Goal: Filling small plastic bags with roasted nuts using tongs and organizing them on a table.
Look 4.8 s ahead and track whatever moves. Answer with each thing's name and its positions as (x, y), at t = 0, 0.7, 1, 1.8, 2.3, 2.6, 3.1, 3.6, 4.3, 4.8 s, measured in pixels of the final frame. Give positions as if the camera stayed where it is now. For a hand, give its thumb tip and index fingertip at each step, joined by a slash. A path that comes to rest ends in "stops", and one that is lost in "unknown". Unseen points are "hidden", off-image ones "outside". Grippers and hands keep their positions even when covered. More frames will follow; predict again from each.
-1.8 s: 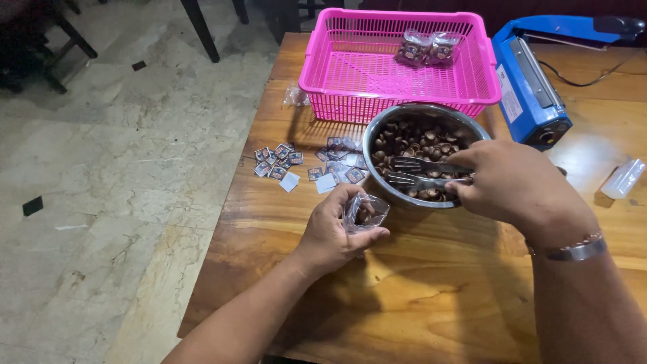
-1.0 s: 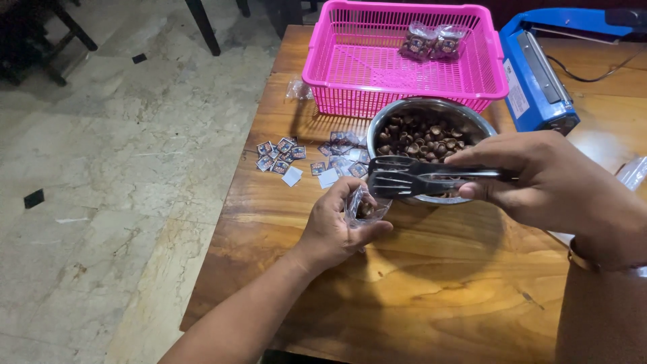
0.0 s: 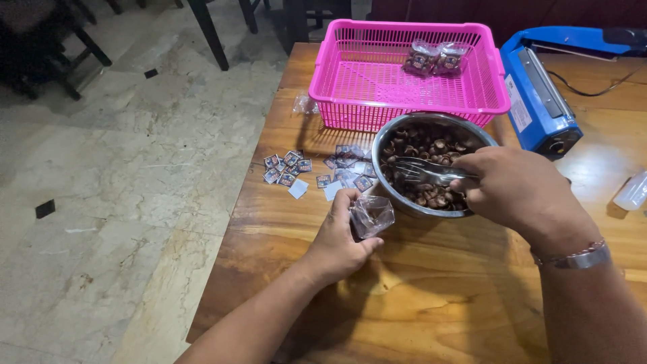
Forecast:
metal tongs: (447, 176) (463, 162) (467, 160) (458, 161) (454, 174) (461, 162) (446, 179) (428, 187) (436, 184) (432, 196)
left hand: (381, 240)/(364, 203) (383, 238)/(368, 193) (387, 234)/(375, 192) (387, 232)/(374, 190) (383, 233)/(371, 190) (376, 232)/(371, 188) (383, 229)/(370, 187) (388, 229)/(370, 184) (387, 234)/(374, 189) (387, 233)/(377, 193)
right hand: (464, 187)/(469, 188) (485, 174)/(481, 161) (490, 172)/(483, 160) (478, 179)/(473, 153) (467, 185)/(487, 192) (480, 174)/(477, 167) (470, 194)/(458, 166) (452, 202)/(438, 176) (464, 199)/(450, 177) (457, 216)/(442, 182)

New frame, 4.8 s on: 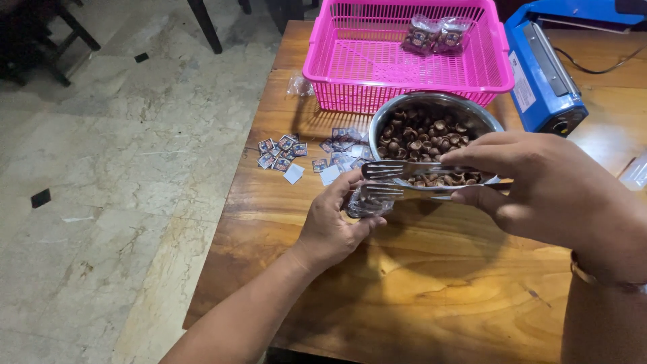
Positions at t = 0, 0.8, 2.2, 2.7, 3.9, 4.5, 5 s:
metal tongs: (433, 180) (385, 207) (399, 227) (392, 220) (438, 211) (400, 214) (465, 125)
small clear plastic bag of nuts: (369, 204) (388, 229) (361, 263) (371, 251) (392, 230) (391, 236) (374, 202)
left hand: (386, 219)/(376, 178) (399, 239)/(406, 203) (361, 231)/(362, 227) (352, 232)/(367, 201) (393, 264)/(391, 231) (384, 231)/(387, 214) (379, 221)/(380, 190)
right hand: (459, 200)/(443, 165) (400, 215)/(369, 201) (376, 255)/(373, 251) (391, 233)/(391, 242) (409, 228)/(424, 230) (398, 224)/(379, 210) (481, 152)/(471, 115)

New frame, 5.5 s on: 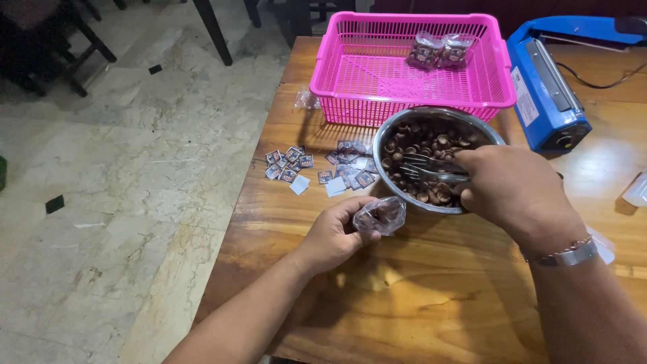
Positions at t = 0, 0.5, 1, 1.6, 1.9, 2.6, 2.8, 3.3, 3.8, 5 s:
metal tongs: (447, 172) (461, 158) (471, 155) (446, 191) (456, 153) (456, 160) (459, 166) (455, 152) (445, 168) (443, 183)
small clear plastic bag of nuts: (380, 216) (375, 213) (375, 213) (374, 219) (372, 211) stops
left hand: (381, 235)/(383, 204) (378, 231)/(380, 201) (377, 232)/(379, 198) (379, 232)/(383, 196) (377, 229)/(378, 196) (375, 226)/(376, 196) (375, 227)/(376, 196) (375, 225)/(377, 194) (374, 224)/(375, 193) (373, 228)/(371, 191)
right hand: (475, 195)/(471, 182) (488, 180)/(477, 156) (492, 185)/(489, 147) (475, 218)/(457, 176) (474, 181)/(475, 142) (480, 185)/(476, 157) (486, 189)/(481, 154) (479, 178)/(475, 142) (464, 185)/(456, 166) (463, 201)/(456, 173)

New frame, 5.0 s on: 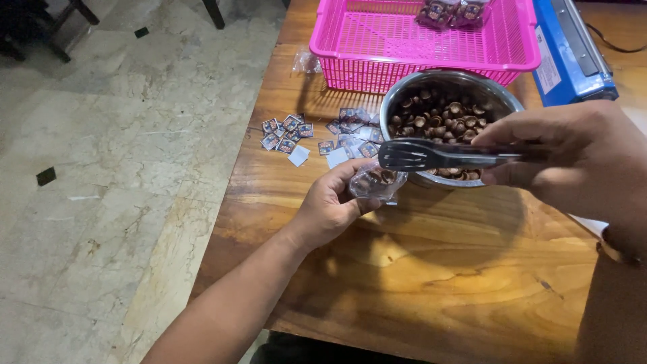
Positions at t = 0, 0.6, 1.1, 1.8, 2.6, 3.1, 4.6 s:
metal tongs: (460, 156) (449, 176) (483, 121) (471, 127) (473, 117) (445, 132) (441, 158)
small clear plastic bag of nuts: (377, 182) (387, 192) (378, 174) (367, 165) (376, 176) (369, 172) (373, 187)
left hand: (379, 204)/(377, 165) (383, 210)/(388, 176) (373, 192)/(376, 161) (363, 180)/(369, 154) (367, 193)/(373, 160) (359, 189)/(369, 158) (362, 197)/(381, 162)
right hand: (481, 176)/(475, 144) (486, 195)/(467, 172) (506, 143)/(503, 105) (499, 151)/(495, 120) (488, 142)/(500, 98) (467, 155)/(460, 128) (465, 190)/(458, 140)

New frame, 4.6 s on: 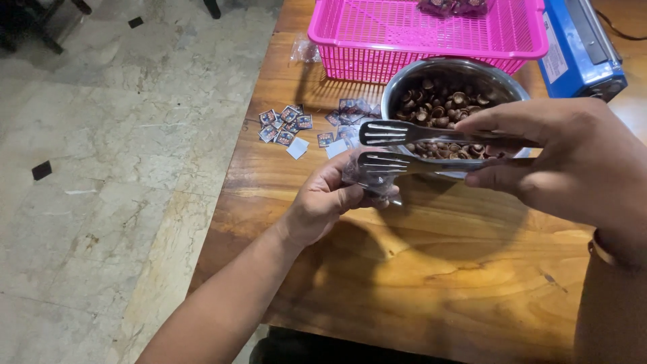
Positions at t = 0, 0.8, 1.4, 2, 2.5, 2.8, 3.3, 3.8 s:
metal tongs: (445, 151) (448, 150) (460, 125) (478, 116) (460, 142) (474, 106) (464, 136) (466, 143)
small clear plastic bag of nuts: (374, 181) (377, 178) (369, 166) (371, 169) (373, 176) (368, 167) (364, 165) (369, 170)
left hand: (363, 192)/(382, 155) (371, 189)/(386, 163) (360, 179)/(374, 153) (360, 184)/(379, 153) (359, 191)/(376, 152) (356, 186)/(368, 149) (352, 182)/(366, 147) (357, 183)/(372, 151)
right hand: (470, 184)/(462, 132) (477, 173)/(472, 137) (486, 152)/(472, 116) (499, 141)/(506, 100) (487, 176)/(477, 124) (496, 138)/(501, 96) (496, 155)/(483, 140) (490, 170)/(486, 122)

